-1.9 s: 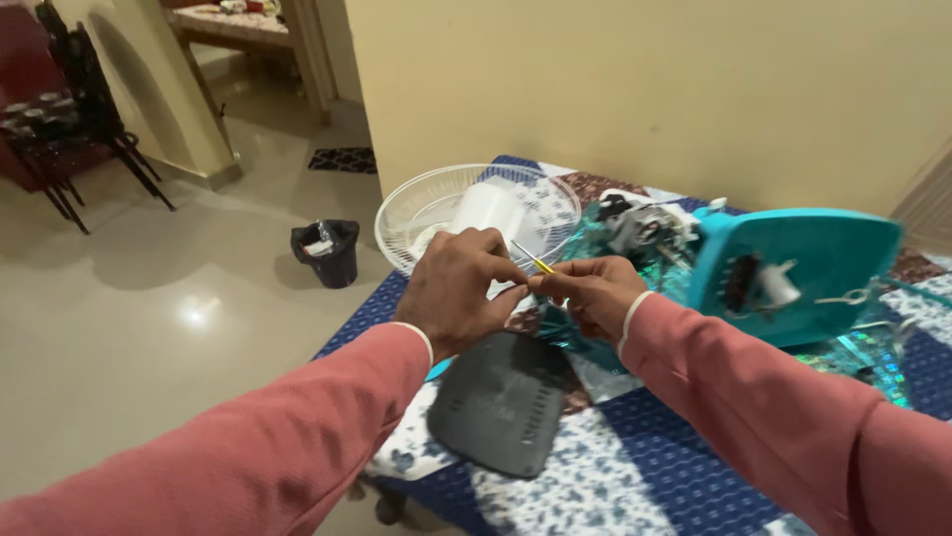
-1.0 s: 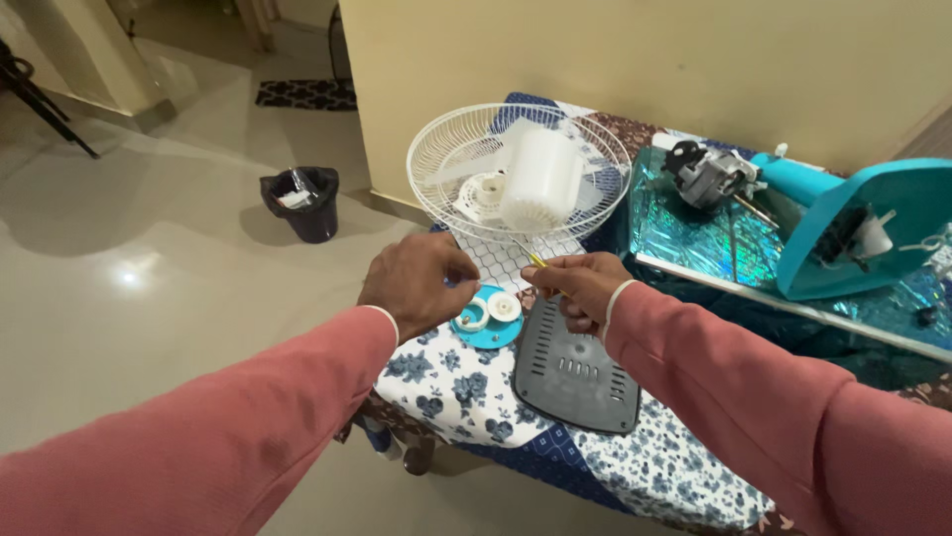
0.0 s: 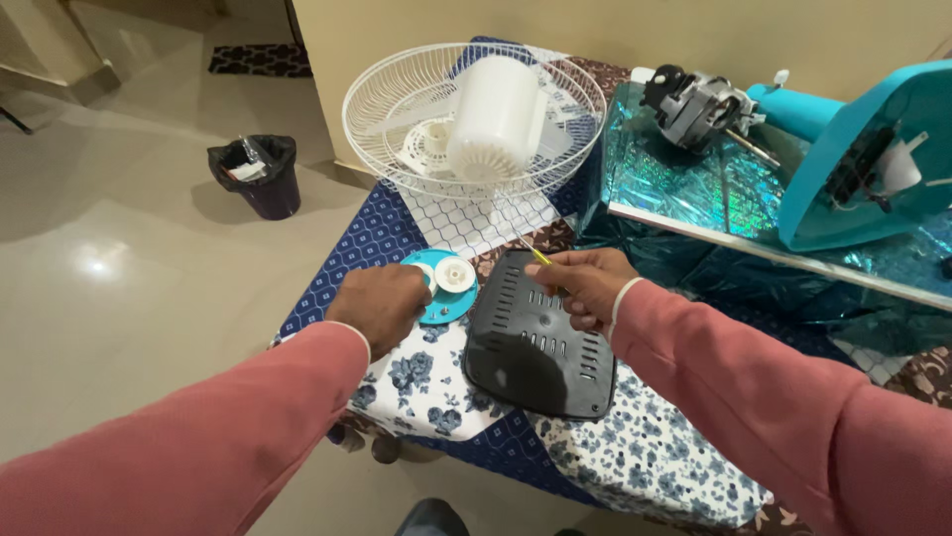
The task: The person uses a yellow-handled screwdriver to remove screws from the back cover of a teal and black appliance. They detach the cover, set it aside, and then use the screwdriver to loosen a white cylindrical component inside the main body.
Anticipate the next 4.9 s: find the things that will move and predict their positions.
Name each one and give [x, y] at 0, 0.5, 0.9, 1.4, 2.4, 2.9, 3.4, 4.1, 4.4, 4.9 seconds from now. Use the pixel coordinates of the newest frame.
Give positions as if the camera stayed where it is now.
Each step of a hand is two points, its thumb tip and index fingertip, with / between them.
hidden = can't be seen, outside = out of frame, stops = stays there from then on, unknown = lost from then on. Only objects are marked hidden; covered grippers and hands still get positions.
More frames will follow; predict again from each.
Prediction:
yellow-handled screwdriver: [540, 258] [591, 224] [715, 240] [919, 282] outside outside outside outside outside outside
teal fan body with motor: [863, 156] [863, 156] [863, 156] [863, 156] [860, 166] [877, 147] [868, 86] [864, 115] [840, 132] [786, 183]
left hand: [412, 305]/[420, 305] [448, 253]/[449, 242] [689, 203]/[674, 198] [861, 244]/[828, 237] [851, 170]/[780, 151] [837, 93]/[798, 110] [808, 36]/[761, 67] [840, 37]/[799, 59] [798, 60]/[775, 79] [758, 87]/[742, 117]
right hand: [532, 270]/[534, 275] [582, 238]/[578, 241] [707, 243]/[685, 235] [918, 283]/[881, 275] outside outside outside outside outside [924, 156]/[939, 156]

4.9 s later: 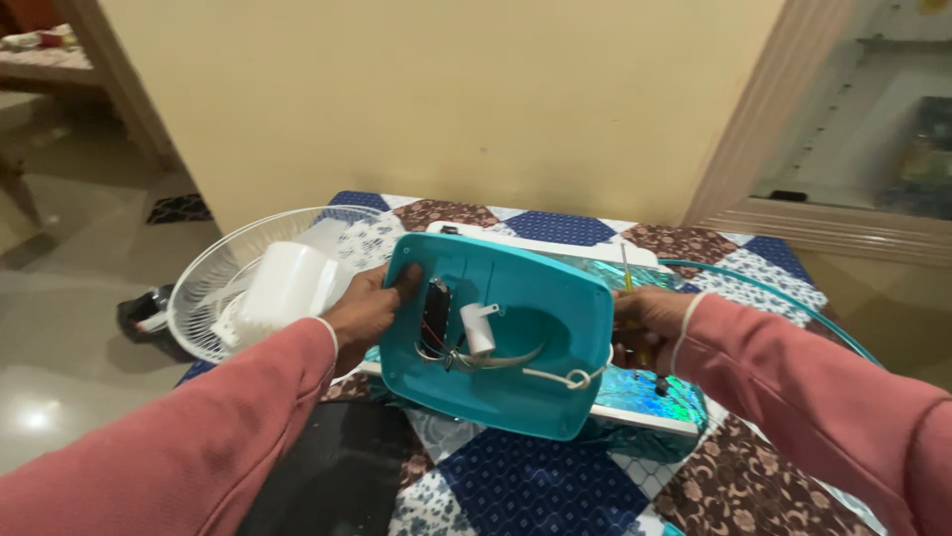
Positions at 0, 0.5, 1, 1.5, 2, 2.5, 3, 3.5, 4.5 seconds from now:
yellow-handled screwdriver: [628, 290] [633, 308] [631, 274] [682, 353] [700, 342] [710, 349] [680, 352] [680, 343] [689, 359]
teal fan body with motor: [497, 333] [491, 363] [538, 379] [540, 309] [550, 302] [537, 327] [507, 311] [519, 305] [527, 307]
left hand: [420, 269]/[434, 286] [415, 352]/[424, 332] [450, 368]/[467, 352] [461, 329]/[465, 333] [475, 329]/[484, 332] [462, 317]/[463, 312] [417, 288]/[422, 273] [441, 270]/[439, 258] [457, 305]/[429, 285]
right hand: [589, 306]/[601, 306] [591, 289]/[587, 304] [582, 292]/[581, 313] [650, 378]/[646, 333] [671, 351]/[664, 339] [673, 361]/[666, 348] [639, 368]/[635, 359] [651, 361]/[645, 352] [657, 388]/[644, 367]

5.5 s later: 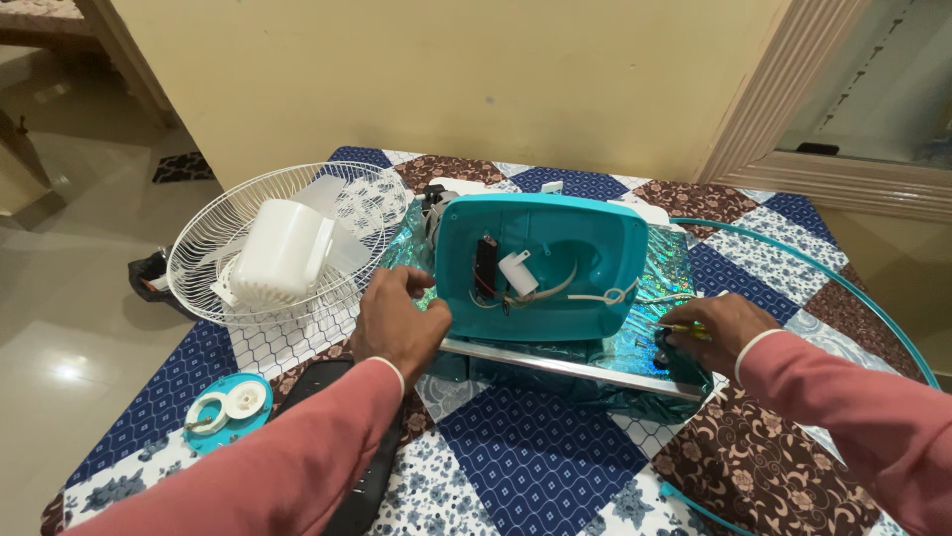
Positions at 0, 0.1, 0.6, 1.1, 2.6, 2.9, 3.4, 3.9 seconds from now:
yellow-handled screwdriver: [693, 331] [694, 331] [705, 312] [721, 288] [686, 311] [676, 314] [665, 304] [678, 304]
left hand: [437, 304]/[428, 284] [434, 307]/[429, 293] [538, 328]/[547, 318] [649, 315]/[667, 304] [613, 310]/[616, 304] [610, 314]/[615, 304] [609, 319]/[607, 306] [622, 309]/[616, 297]
right hand: [672, 338]/[660, 323] [672, 341]/[658, 321] [668, 330]/[662, 311] [668, 316]/[666, 290] [649, 332]/[642, 324] [644, 344]/[636, 331] [651, 346]/[664, 335] [657, 339]/[682, 341]

